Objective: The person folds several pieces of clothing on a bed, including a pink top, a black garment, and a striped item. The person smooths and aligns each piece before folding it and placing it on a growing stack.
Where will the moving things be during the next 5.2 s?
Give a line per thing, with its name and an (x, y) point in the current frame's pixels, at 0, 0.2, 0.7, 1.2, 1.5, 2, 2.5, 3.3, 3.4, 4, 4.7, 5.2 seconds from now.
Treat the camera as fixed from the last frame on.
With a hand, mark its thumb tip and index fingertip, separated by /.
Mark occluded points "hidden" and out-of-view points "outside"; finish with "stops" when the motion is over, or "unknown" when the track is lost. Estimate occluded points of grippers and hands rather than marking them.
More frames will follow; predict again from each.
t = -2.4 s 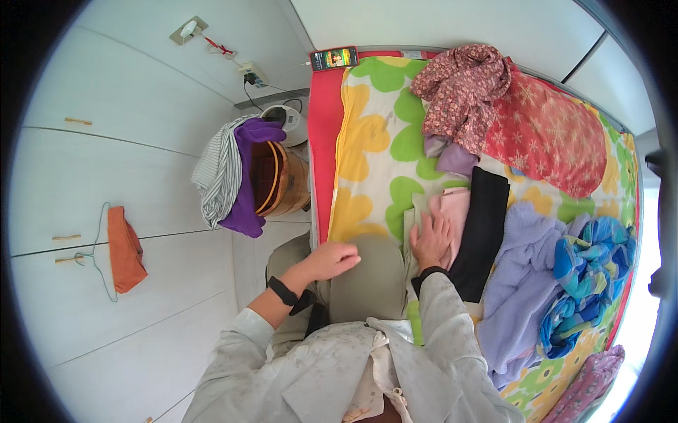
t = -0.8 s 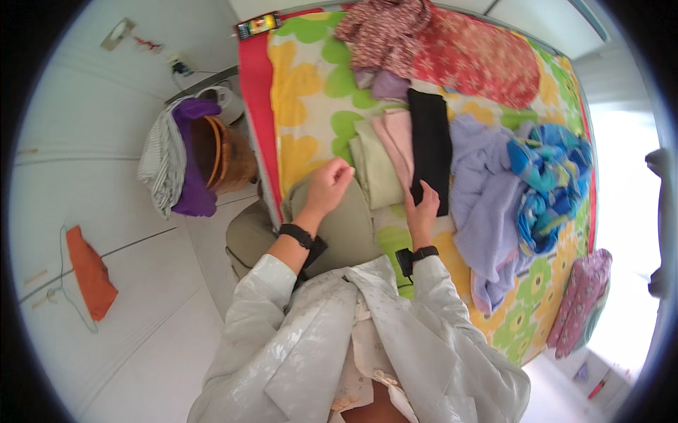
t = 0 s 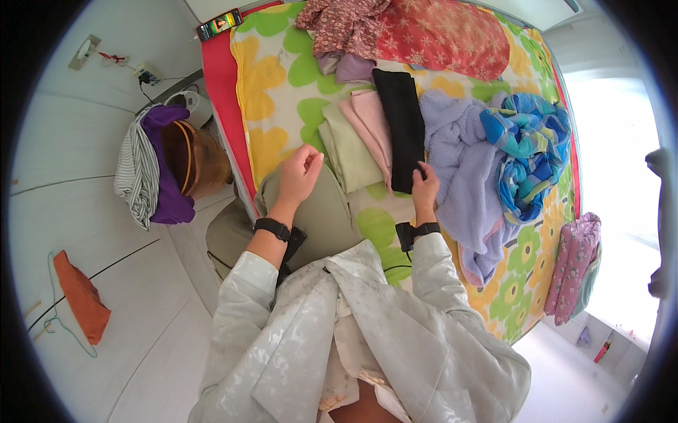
light pink garment: (370, 125) (370, 125) (370, 125) (370, 125) (370, 125) (373, 116) (316, 135) (341, 140) (351, 140) (374, 144) (341, 152) (374, 144)
folded black garment: (404, 129) (407, 133) (404, 133) (413, 138) (425, 155) stops
left hand: (321, 156)/(316, 161) (320, 156)/(315, 162) (320, 158)/(315, 164) (320, 159)/(315, 164) (321, 158)/(317, 163) (324, 160)/(318, 163) (312, 150)/(333, 153) (314, 153)/(328, 144) (314, 152)/(328, 144) (324, 155)/(326, 130) (317, 149)/(340, 147) (301, 152)/(317, 144)
right hand: (417, 171)/(421, 163) (433, 167)/(440, 163) (408, 186)/(415, 189) (433, 182)/(438, 179) (437, 202)/(457, 193) (387, 145)/(392, 139) (323, 178)/(323, 164) (372, 145)/(367, 136) (392, 138)/(387, 126) (423, 139)/(404, 124) (365, 159)/(348, 148) (460, 144)/(444, 132)

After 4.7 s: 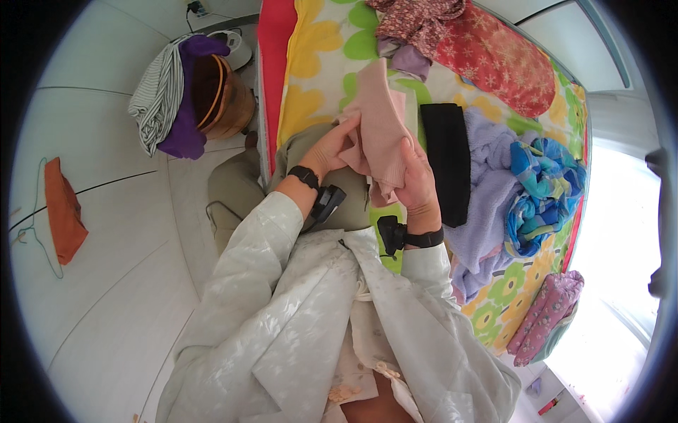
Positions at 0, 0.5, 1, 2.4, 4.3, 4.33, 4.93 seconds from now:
light pink garment: (378, 127) (412, 128) (393, 128) (418, 138) (415, 134) (415, 135) (385, 122)
left hand: (357, 116)/(377, 123) (340, 114)/(356, 113) (342, 109)/(363, 112) (329, 103)/(355, 107) (332, 103)/(357, 104) (331, 103)/(355, 104) (327, 103)/(352, 103)
right hand: (406, 138)/(391, 124) (488, 158)/(477, 143) (397, 152)/(400, 132) (545, 207)/(544, 188) (518, 191)/(516, 183) (520, 192)/(518, 184) (425, 151)/(420, 134)

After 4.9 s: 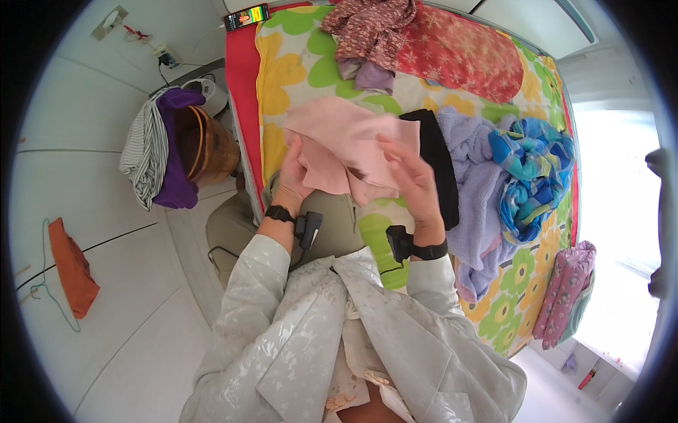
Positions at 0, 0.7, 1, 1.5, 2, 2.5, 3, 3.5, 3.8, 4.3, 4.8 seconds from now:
lavender fleece garment: (477, 196) (477, 196) (477, 196) (477, 196) (479, 201) (495, 199) stops
left hand: (299, 137)/(323, 132) (299, 136)/(320, 129) (298, 137)/(319, 129) (296, 137)/(317, 131) (295, 136)/(316, 131) (297, 136)/(319, 130) (296, 139)/(316, 132) (307, 143)/(328, 143) (313, 137)/(334, 142) (315, 134)/(336, 140) (319, 137)/(340, 140)
right hand: (396, 164)/(388, 149) (403, 182)/(414, 176) (404, 180)/(407, 180) (438, 213)/(445, 210) (463, 221)/(453, 220) (530, 238)/(530, 234) (477, 203)/(473, 199) (395, 272)/(396, 273) (385, 322)/(384, 326) (393, 292)/(392, 297) (415, 233)/(415, 233)

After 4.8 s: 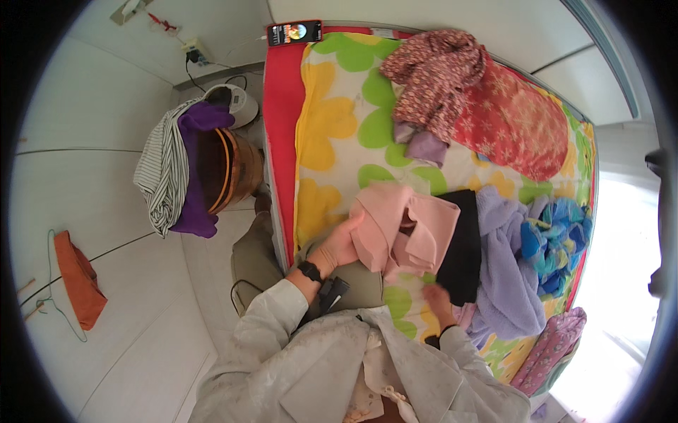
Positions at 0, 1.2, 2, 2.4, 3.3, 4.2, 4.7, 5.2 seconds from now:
light pink garment: (404, 227) (414, 246) (407, 233) (403, 226) (406, 242) (410, 266) stops
right hand: (426, 294)/(426, 293) (492, 261)/(493, 261) (380, 359)/(381, 360) (392, 352)/(393, 353) (406, 309)/(406, 310) (461, 226)/(460, 221) (468, 221)/(467, 211) (463, 229)/(465, 223)

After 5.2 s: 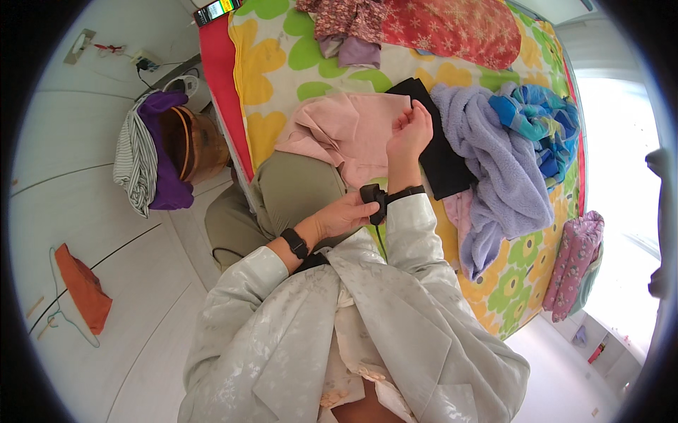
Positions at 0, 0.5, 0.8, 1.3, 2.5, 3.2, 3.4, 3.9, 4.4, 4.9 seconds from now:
left hand: (377, 203)/(387, 200) (380, 206)/(389, 211) (380, 201)/(390, 203) (320, 144)/(317, 131) (308, 137)/(302, 136) (307, 133)/(301, 133) (298, 130)/(293, 131) stops
right hand: (414, 108)/(413, 102) (384, 132)/(382, 128) (411, 117)/(408, 112) (363, 127)/(365, 116) (357, 152)/(361, 149) (445, 132)/(444, 123) (426, 131)/(425, 125) (376, 150)/(379, 139) (366, 152)/(368, 145) (367, 150)/(368, 146)

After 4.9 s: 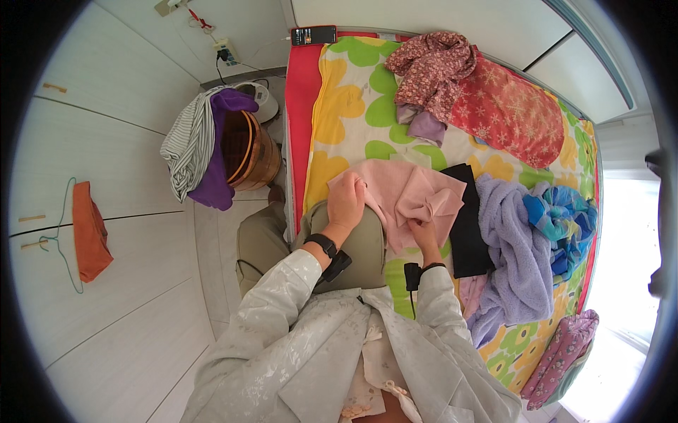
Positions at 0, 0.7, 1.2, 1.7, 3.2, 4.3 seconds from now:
light pink garment: (403, 200) (407, 199) (429, 205) (418, 205) (410, 201) (406, 203)
left hand: (361, 181)/(357, 182) (356, 180)/(352, 178) (343, 165)/(340, 168) (400, 208)/(398, 206) (394, 203)/(394, 203) (399, 202)/(396, 200)
right hand: (408, 218)/(409, 214) (431, 212)/(429, 211) (494, 215)/(488, 210) (475, 214)/(470, 209) (438, 212)/(436, 212) (435, 213)/(434, 216)

